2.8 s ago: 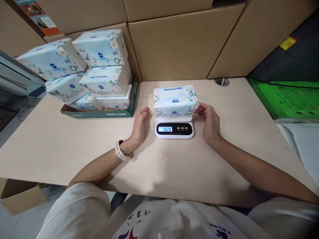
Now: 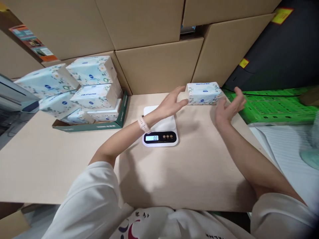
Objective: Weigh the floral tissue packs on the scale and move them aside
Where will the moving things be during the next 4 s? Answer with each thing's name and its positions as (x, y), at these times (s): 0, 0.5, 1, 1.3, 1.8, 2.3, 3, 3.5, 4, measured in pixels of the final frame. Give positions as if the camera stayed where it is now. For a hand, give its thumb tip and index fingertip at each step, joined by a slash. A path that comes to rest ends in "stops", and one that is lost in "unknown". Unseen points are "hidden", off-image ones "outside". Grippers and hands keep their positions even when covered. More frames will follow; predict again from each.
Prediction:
floral tissue pack: (95, 96) (95, 96) (97, 101) (107, 97) (155, 112) (160, 112) stops
left hand: (188, 101)/(187, 90) (62, 100)/(58, 94) (78, 101)/(85, 99) (76, 118)/(84, 95) (135, 128)/(139, 107) (131, 123)/(133, 116) (130, 123)/(133, 120) (130, 124)/(134, 121) (130, 123)/(136, 122)
right hand: (221, 98)/(230, 89) (150, 99)/(147, 98) (96, 87)/(102, 94) (122, 85)/(122, 90) (170, 106)/(165, 105) (186, 116)/(181, 113) (186, 116)/(178, 114) stops

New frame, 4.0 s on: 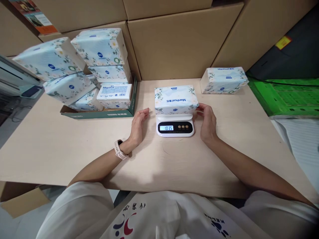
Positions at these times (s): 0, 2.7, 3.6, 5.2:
floral tissue pack: (100, 47) (101, 49) (176, 97) (176, 96)
left hand: (143, 112)/(148, 111) (85, 50)/(87, 52) (159, 108)/(157, 100) (147, 106)/(148, 105)
right hand: (207, 105)/(194, 105) (110, 17)/(106, 46) (199, 92)/(183, 92) (207, 98)/(194, 99)

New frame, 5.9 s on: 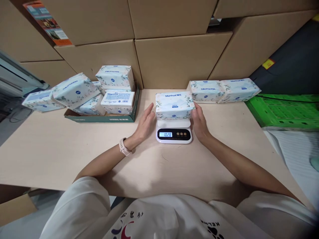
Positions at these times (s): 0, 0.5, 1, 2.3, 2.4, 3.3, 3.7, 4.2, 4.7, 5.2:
floral tissue pack: (174, 106) (246, 66) (250, 74) stops
floral tissue pack: (118, 102) (118, 102) (118, 102) (113, 94) (115, 87) (173, 106) stops
right hand: (192, 108)/(188, 102) (279, 65)/(272, 59) (271, 72)/(292, 63) (124, 103)/(120, 78) (129, 97)/(125, 66) (203, 102)/(196, 98) (205, 102)/(195, 102) (206, 102)/(193, 103) stops

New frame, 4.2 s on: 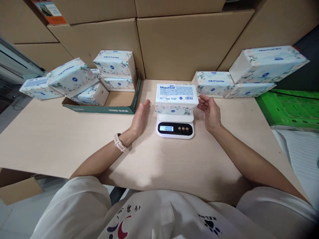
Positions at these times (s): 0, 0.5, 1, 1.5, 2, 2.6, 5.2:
floral tissue pack: (73, 78) (73, 78) (73, 78) (73, 78) (73, 78) (73, 78) (72, 67)
left hand: (140, 101)/(149, 98) (140, 100)/(150, 98) (140, 101)/(149, 98) (141, 100)/(150, 98) (141, 100)/(150, 98) (141, 101)/(151, 99) (55, 64)/(56, 53)
right hand: (213, 95)/(198, 97) (212, 95)/(197, 97) (210, 95)/(196, 98) (211, 95)/(195, 98) (212, 95)/(194, 101) (211, 96)/(193, 106) (81, 54)/(92, 59)

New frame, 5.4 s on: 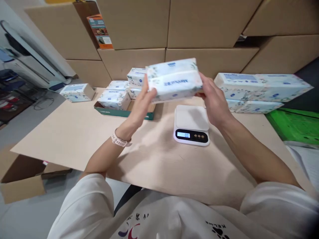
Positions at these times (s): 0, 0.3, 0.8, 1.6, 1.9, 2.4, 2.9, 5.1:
floral tissue pack: (174, 80) (201, 109) (197, 110) (197, 110) (197, 110) (197, 110) (198, 109) (304, 66)
left hand: (161, 88)/(159, 76) (189, 106)/(187, 98) (171, 103)/(173, 102) (166, 107)/(169, 107) (166, 107)/(169, 107) (166, 107)/(169, 107) (178, 107)/(186, 108) unknown
right hand: (199, 81)/(188, 73) (223, 111)/(213, 106) (224, 114)/(214, 109) (231, 113)/(215, 115) (234, 112)/(215, 119) (234, 113)/(216, 121) (212, 122)/(209, 114) (277, 147)/(297, 142)

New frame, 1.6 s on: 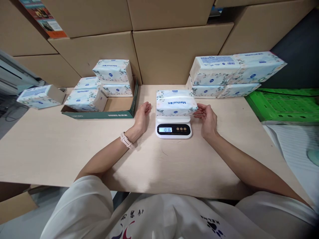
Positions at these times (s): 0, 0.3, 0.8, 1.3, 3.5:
floral tissue pack: (176, 103) (176, 103) (176, 103) (176, 102) (276, 43)
left hand: (145, 103)/(149, 102) (145, 103)/(149, 102) (145, 103)/(149, 102) (153, 102)/(162, 103) unknown
right hand: (209, 101)/(196, 105) (212, 101)/(196, 110) (212, 101)/(197, 111) (190, 114)/(189, 105) (254, 130)/(271, 123)

